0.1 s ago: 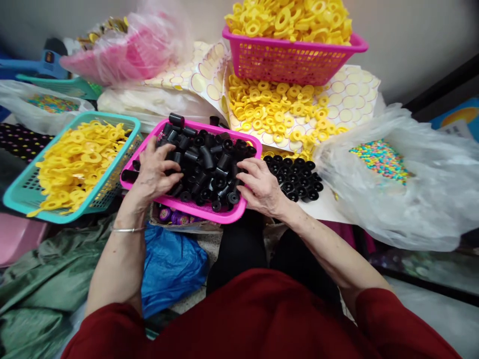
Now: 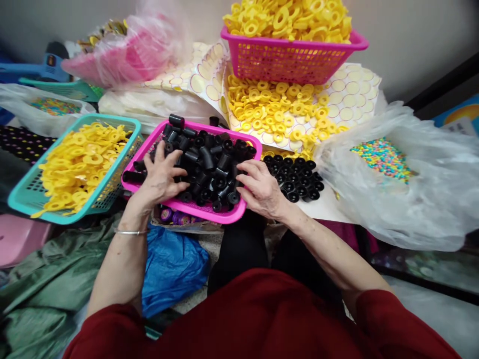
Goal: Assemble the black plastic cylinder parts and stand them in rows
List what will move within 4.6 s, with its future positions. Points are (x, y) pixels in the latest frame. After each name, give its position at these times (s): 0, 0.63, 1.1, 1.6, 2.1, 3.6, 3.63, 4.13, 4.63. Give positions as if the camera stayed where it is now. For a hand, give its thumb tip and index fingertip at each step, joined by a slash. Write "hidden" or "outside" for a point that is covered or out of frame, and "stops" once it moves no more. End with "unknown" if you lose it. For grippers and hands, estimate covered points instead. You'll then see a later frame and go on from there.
black plastic cylinder: hidden hidden hidden (191, 175) (190, 181) (230, 185) (232, 185) (269, 198) (207, 175)
black plastic cylinder: hidden hidden hidden hidden (226, 195) (277, 204) (278, 204) (309, 203) (312, 212)
left hand: (188, 181)/(183, 176) (205, 176)/(191, 150) (193, 185)/(188, 186) (193, 181)/(180, 170) (196, 188)/(193, 177) (231, 184)/(228, 171) (233, 184)/(231, 171) (275, 200)/(262, 187) (218, 177)/(202, 164)
right hand: (241, 185)/(233, 185) (240, 192)/(233, 191) (256, 195)/(247, 192) (253, 200)/(245, 198) (232, 199)/(224, 195) (278, 212)/(275, 188) (281, 212)/(276, 188) (314, 212)/(303, 190) (313, 219)/(313, 201)

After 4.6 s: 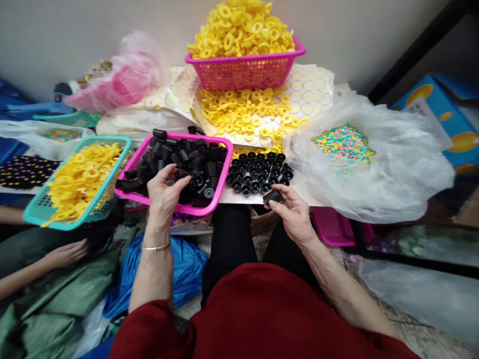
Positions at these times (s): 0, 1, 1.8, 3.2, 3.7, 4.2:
black plastic cylinder: (272, 196) (193, 153) hidden hidden hidden hidden
black plastic cylinder: hidden hidden hidden (206, 180) (217, 181) (224, 184)
right hand: (270, 201)/(274, 187) (190, 161)/(189, 155) (193, 194)/(195, 197) (202, 188)/(207, 173) (213, 191)/(219, 175) (220, 193)/(225, 180)

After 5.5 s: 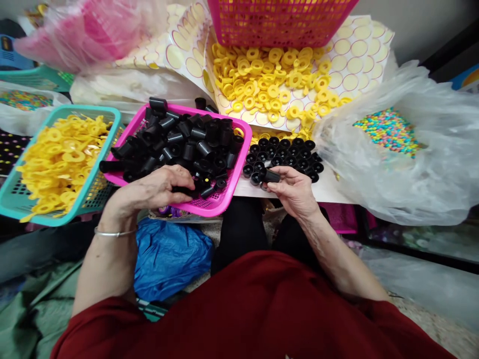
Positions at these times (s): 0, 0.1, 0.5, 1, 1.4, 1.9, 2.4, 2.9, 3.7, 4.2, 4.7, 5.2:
black plastic cylinder: (272, 177) (270, 177) (262, 182) (256, 193) (260, 204) (241, 190) hidden hidden hidden hidden hidden hidden
black cylinder with yellow center: (204, 182) (204, 182) (204, 182) (206, 186) (193, 180) (237, 200) (335, 189) (326, 170) stops
left hand: (192, 195)/(195, 195) (199, 188)/(199, 188) (204, 186)/(202, 184) (204, 190)/(205, 180) (204, 187)/(199, 172) (230, 194)/(233, 183) (240, 199)/(245, 191) (183, 148)/(185, 146) (196, 154)/(200, 151) (194, 158)/(193, 155) (203, 176)/(207, 166) (200, 177)/(199, 159)
right hand: (267, 185)/(271, 171) (265, 186)/(270, 172) (262, 192)/(265, 177) (256, 188)/(256, 187) (250, 198)/(252, 193) (229, 195)/(228, 182) (333, 184)/(329, 184) (330, 167)/(326, 174) (280, 181)/(280, 184) (283, 182)/(283, 187) (281, 187)/(280, 188) (273, 213)/(278, 184)

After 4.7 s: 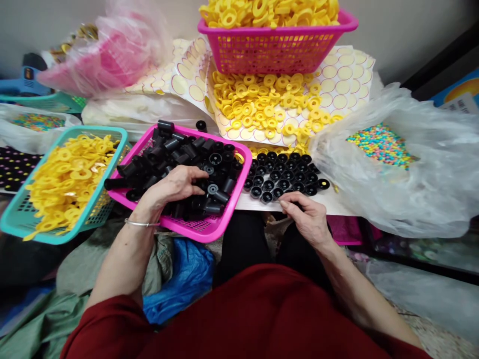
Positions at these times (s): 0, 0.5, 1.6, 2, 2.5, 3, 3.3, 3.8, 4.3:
black plastic cylinder: (201, 182) (200, 185) (258, 209) (304, 205) (320, 190) stops
black plastic cylinder: hidden (286, 214) (263, 213) hidden hidden hidden hidden hidden hidden
left hand: (205, 191)/(208, 182) (203, 194)/(201, 177) (264, 220)/(258, 199) (271, 214)/(256, 193) (172, 145)/(169, 141) (179, 155)/(170, 142) (177, 160)/(166, 146) (171, 172)/(176, 154) (193, 167)/(195, 167)
right hand: (281, 202)/(280, 202) (274, 229)/(278, 199) (253, 218)/(249, 194) (295, 207)/(299, 195) (310, 196)/(323, 185) (295, 196)/(297, 187) (235, 171)/(230, 169) (220, 166)/(214, 160) (204, 178)/(201, 179)

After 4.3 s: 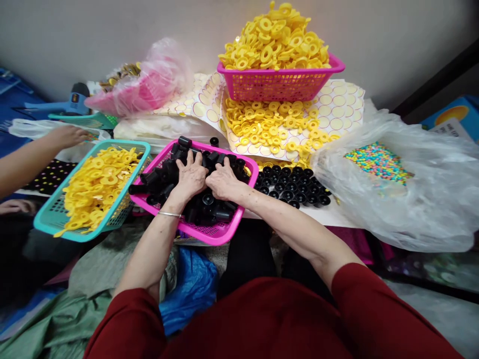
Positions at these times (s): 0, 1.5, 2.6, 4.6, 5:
left hand: (205, 177)/(206, 177) (204, 158)/(208, 152) (200, 176)/(207, 170) (136, 196)/(138, 189) (173, 168)/(177, 163)
right hand: (215, 187)/(212, 187) (215, 203)/(221, 201) (224, 196)/(222, 198) (237, 200)/(242, 180) (190, 161)/(189, 159)

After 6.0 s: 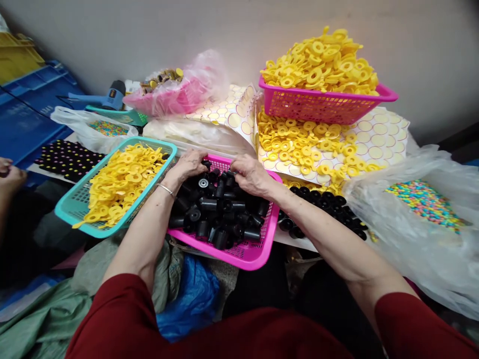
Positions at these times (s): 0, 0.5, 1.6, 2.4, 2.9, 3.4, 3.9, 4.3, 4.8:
black plastic cylinder: (205, 164) (188, 152) (298, 247) (337, 243) stops
black plastic cylinder: hidden hidden hidden hidden (187, 222) (198, 205) (178, 202) (169, 201) (199, 218)
black plastic cylinder: hidden hidden hidden hidden hidden hidden hidden (235, 222) (254, 227)
left hand: (206, 169)/(208, 165) (202, 161)/(193, 152) (314, 266)/(296, 236) (242, 228)/(235, 220) (199, 220)/(192, 210) (207, 206)/(197, 199) (179, 205)/(169, 199) (155, 202)/(164, 204) (190, 223)/(186, 210)
right hand: (239, 174)/(229, 176) (219, 188)/(211, 183) (300, 255)/(295, 246) (335, 246)/(338, 237) (328, 254)/(335, 249) (258, 237)/(252, 236) (240, 235)/(235, 221) (238, 226)/(233, 225) (263, 234)/(253, 216)

